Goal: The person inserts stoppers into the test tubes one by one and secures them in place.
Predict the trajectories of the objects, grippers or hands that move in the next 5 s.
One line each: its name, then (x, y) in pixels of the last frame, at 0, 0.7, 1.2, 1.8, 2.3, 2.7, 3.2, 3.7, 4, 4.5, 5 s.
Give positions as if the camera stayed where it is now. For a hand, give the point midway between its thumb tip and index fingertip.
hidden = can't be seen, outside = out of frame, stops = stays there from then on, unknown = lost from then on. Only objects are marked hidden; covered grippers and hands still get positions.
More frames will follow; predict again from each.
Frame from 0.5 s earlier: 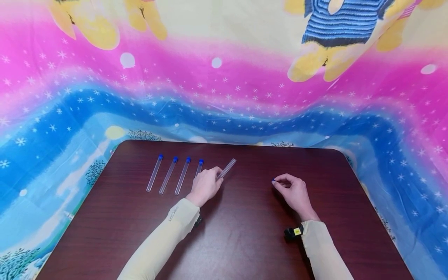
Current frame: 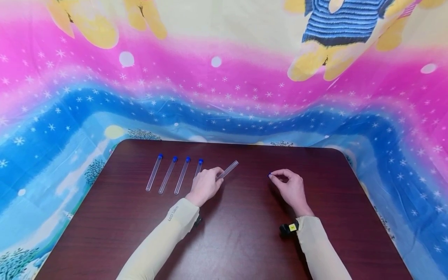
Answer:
blue stopper: (270, 177) (266, 169) (263, 167) (258, 163) (255, 162) (253, 162) (251, 160) (250, 161) stops
right hand: (273, 175) (269, 169) (266, 166) (263, 162) (259, 161) (257, 161) (255, 160) (254, 161) (253, 161) stops

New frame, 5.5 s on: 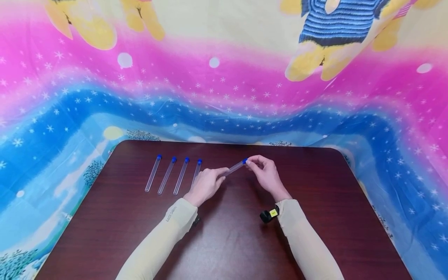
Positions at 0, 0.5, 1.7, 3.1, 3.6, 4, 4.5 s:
clear test tube: (232, 170) (233, 169) (232, 169) (230, 170) (226, 167) (220, 168) (216, 170)
blue stopper: (245, 161) (245, 161) (244, 161) (240, 161) (233, 157) (224, 155) (219, 159)
left hand: (230, 174) (230, 175) (229, 174) (228, 176) (226, 175) (221, 175) (218, 176)

